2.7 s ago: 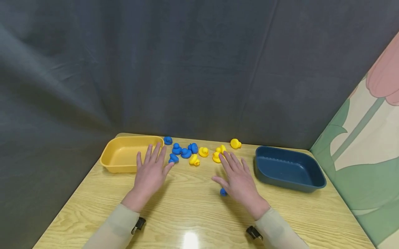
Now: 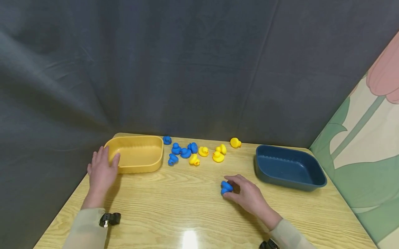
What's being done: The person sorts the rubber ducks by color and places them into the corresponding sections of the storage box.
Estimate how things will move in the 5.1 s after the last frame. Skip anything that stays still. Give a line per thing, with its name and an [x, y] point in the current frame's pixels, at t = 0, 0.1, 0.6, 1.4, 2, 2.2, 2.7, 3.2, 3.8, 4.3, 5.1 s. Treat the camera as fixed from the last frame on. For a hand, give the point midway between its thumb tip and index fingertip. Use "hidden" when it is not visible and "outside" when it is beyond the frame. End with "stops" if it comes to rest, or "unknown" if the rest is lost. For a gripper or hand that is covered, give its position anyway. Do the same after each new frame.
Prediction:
blue rubber duck: [226, 187] [226, 187] [222, 186] [204, 172] [179, 161] [170, 158] [155, 154] [148, 155] [133, 151] stops
left hand: [117, 150] [115, 151] [107, 153] stops
right hand: [228, 186] [228, 186] [225, 186] [209, 173] [185, 161] [177, 157] [162, 152] [157, 153] [164, 151] [171, 154] [173, 159]

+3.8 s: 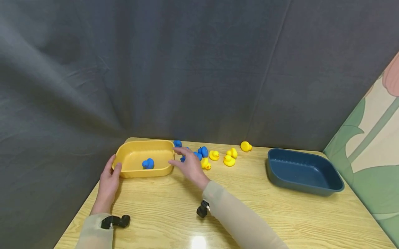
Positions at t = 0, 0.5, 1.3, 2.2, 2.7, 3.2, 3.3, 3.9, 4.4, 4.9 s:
blue rubber duck: [183, 160] [183, 160] [184, 164] [185, 166] [184, 166] [183, 162] [183, 161] [176, 153] [168, 155] [164, 166]
right hand: [175, 155] [183, 157] [184, 163] [184, 169] [185, 167] [185, 163] [185, 161] [179, 152] [172, 153] [178, 147]

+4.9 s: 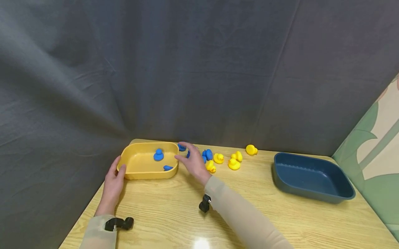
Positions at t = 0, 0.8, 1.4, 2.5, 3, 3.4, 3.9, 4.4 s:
blue rubber duck: [181, 147] [181, 147] [181, 147] [185, 151] [186, 153] [186, 154] [186, 151] [184, 149]
right hand: [182, 149] [187, 147] [185, 148] [188, 154] [189, 154] [190, 155] [192, 151] [190, 149]

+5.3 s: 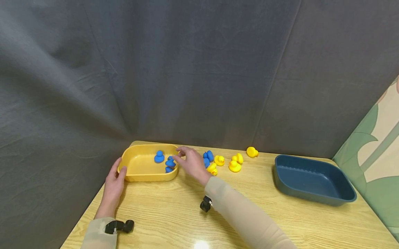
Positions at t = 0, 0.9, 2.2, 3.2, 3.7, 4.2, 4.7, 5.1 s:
blue rubber duck: [193, 165] [193, 165] [193, 165] [193, 163] [191, 156] [188, 155] [183, 155] [177, 158]
right hand: [179, 153] [195, 155] [196, 163] [196, 162] [194, 157] [190, 154] [185, 155] [180, 158]

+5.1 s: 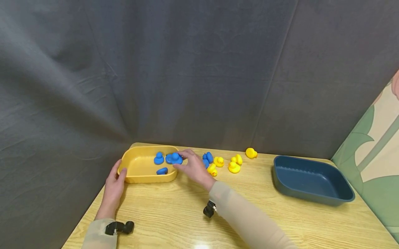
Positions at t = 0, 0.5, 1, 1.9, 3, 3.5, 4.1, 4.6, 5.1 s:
blue rubber duck: [176, 159] [172, 161] [168, 165] stops
blue rubber duck: [206, 163] [206, 163] [206, 163] [206, 163] [204, 163] [204, 164] [203, 165] [203, 164] [198, 157]
right hand: [179, 159] [175, 162] [178, 160] [202, 153] [207, 163] [206, 164] [206, 165] [206, 164] [201, 156]

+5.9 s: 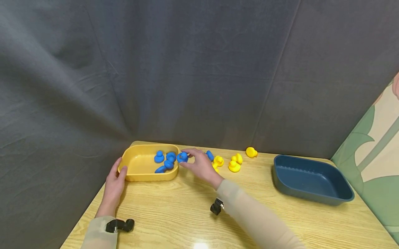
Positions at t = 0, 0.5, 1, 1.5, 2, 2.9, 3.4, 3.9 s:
blue rubber duck: [183, 158] [174, 161] [168, 171] stops
right hand: [185, 157] [176, 160] [176, 160] [186, 154] [200, 151] [211, 153] stops

